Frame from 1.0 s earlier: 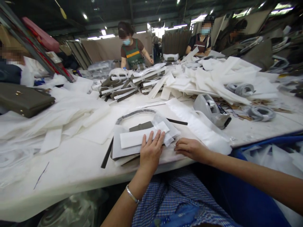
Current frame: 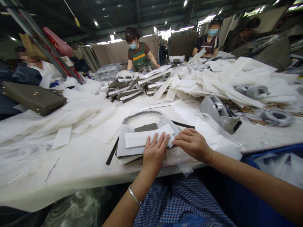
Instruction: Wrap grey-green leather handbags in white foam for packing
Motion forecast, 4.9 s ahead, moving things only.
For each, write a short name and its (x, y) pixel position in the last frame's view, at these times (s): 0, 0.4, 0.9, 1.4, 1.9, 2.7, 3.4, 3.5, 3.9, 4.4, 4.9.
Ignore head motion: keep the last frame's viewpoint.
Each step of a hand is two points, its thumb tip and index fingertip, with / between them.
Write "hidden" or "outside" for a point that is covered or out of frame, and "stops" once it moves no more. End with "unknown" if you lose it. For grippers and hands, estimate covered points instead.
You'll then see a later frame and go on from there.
grey-green leather handbag with white foam padding: (146, 139) (146, 138) (147, 138) (147, 138) (152, 141) stops
thin translucent foam strip: (173, 139) (172, 138) (176, 143) (172, 138) (174, 150) (173, 141) stops
left hand: (167, 147)/(169, 135) (165, 150)/(167, 134) (166, 146)/(169, 136) (165, 147)/(169, 137) (167, 152)/(172, 142) (168, 153)/(169, 149) (168, 153)/(172, 142) (167, 154)/(172, 142) (165, 154)/(172, 142) stops
right hand: (177, 142)/(172, 142) (175, 147)/(171, 148) (186, 161)/(178, 153) (186, 160)/(174, 160) (191, 182)/(177, 184) (171, 136)/(168, 137) (173, 132)/(171, 131) (184, 129)/(181, 127) (226, 107)/(227, 112) (222, 102)/(222, 104) (250, 124)/(245, 128)

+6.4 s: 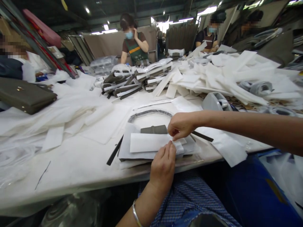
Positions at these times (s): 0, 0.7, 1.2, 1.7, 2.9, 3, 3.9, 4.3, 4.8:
grey-green leather handbag with white foam padding: (154, 141) (155, 141) (155, 141) (155, 140) (157, 139) (159, 139) (164, 139) (160, 137) (161, 138)
left hand: (173, 153)/(173, 144) (174, 154)/(177, 146) (174, 154)/(178, 146) (175, 154)/(178, 147) (174, 155)/(177, 147) (175, 156)/(177, 148) (127, 138)/(129, 132) (114, 125)/(117, 120) (116, 126)/(121, 121)
right hand: (176, 139)/(178, 140) (174, 141)/(173, 136) (171, 139)/(171, 132) (169, 134)/(171, 130) (167, 138)/(169, 132) (166, 136)/(170, 132) (165, 142)/(159, 136) (168, 140)/(160, 137) (165, 136)/(158, 131)

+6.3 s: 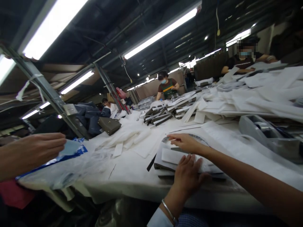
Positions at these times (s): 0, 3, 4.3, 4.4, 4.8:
right hand: (173, 141)/(168, 137) (152, 140)/(151, 140) (177, 148)/(174, 146) (182, 150)/(178, 149) (205, 177)/(194, 158)

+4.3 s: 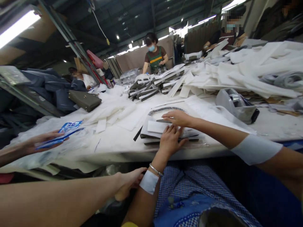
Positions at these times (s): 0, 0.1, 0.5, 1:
left hand: (188, 139)/(183, 128) (187, 139)/(183, 128) (184, 140)/(181, 127) (159, 140)/(162, 128)
right hand: (162, 119)/(160, 118) (166, 121)/(163, 120) (184, 140)/(176, 126) (193, 134)/(180, 127)

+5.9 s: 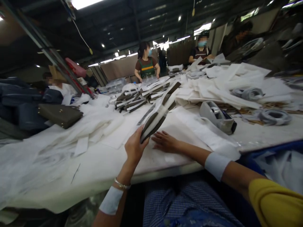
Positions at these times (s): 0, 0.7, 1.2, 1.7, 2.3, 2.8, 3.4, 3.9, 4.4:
grey-green leather handbag with white foam padding: (160, 112) (166, 137) (164, 139) (169, 142) (170, 141) (168, 140) (172, 141) stops
thin translucent foam strip: (163, 110) hidden hidden hidden hidden (187, 134) stops
thin translucent foam strip: hidden hidden (149, 126) (150, 127) (155, 124) (156, 139) (160, 144) (161, 147) (165, 151)
left hand: (147, 136)/(143, 124) (166, 153)/(169, 146) (167, 155)/(170, 148) (172, 158)/(175, 151) (170, 157)/(173, 148) (169, 156)/(171, 147) (170, 159)/(165, 148) (169, 158)/(166, 147) (170, 161)/(168, 148)
right hand: (156, 146)/(152, 137) (162, 127)/(159, 124) (150, 127)/(152, 126) (145, 124)/(150, 124) (153, 121)/(156, 120) (156, 137)/(157, 138) (168, 149)/(163, 150) (177, 168)/(169, 167) (177, 168)/(170, 167)

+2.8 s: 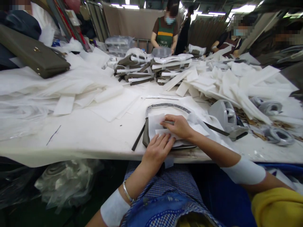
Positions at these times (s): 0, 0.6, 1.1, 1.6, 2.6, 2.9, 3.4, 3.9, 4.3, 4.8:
grey-green leather handbag with white foam padding: (173, 131) (178, 133) (179, 133) (179, 133) (175, 131) (178, 131) stops
thin translucent foam strip: (160, 125) (162, 132) (163, 136) (165, 140) (163, 138) stops
left hand: (169, 147)/(174, 138) (168, 150)/(167, 138) (168, 149)/(169, 137) (168, 152)/(170, 139) (163, 148)/(168, 139) (163, 149)/(169, 141) (164, 149)/(169, 140) (166, 150)/(170, 140) (168, 151)/(170, 139) (160, 148)/(168, 138)
right hand: (161, 123)/(161, 124) (171, 140)/(164, 139) (175, 161)/(168, 159) (172, 160)/(165, 158) (156, 125)/(160, 127) (164, 133)/(162, 132) (180, 150)/(172, 144) (171, 161)/(165, 160) (174, 162)/(169, 155) (172, 159)/(168, 159)

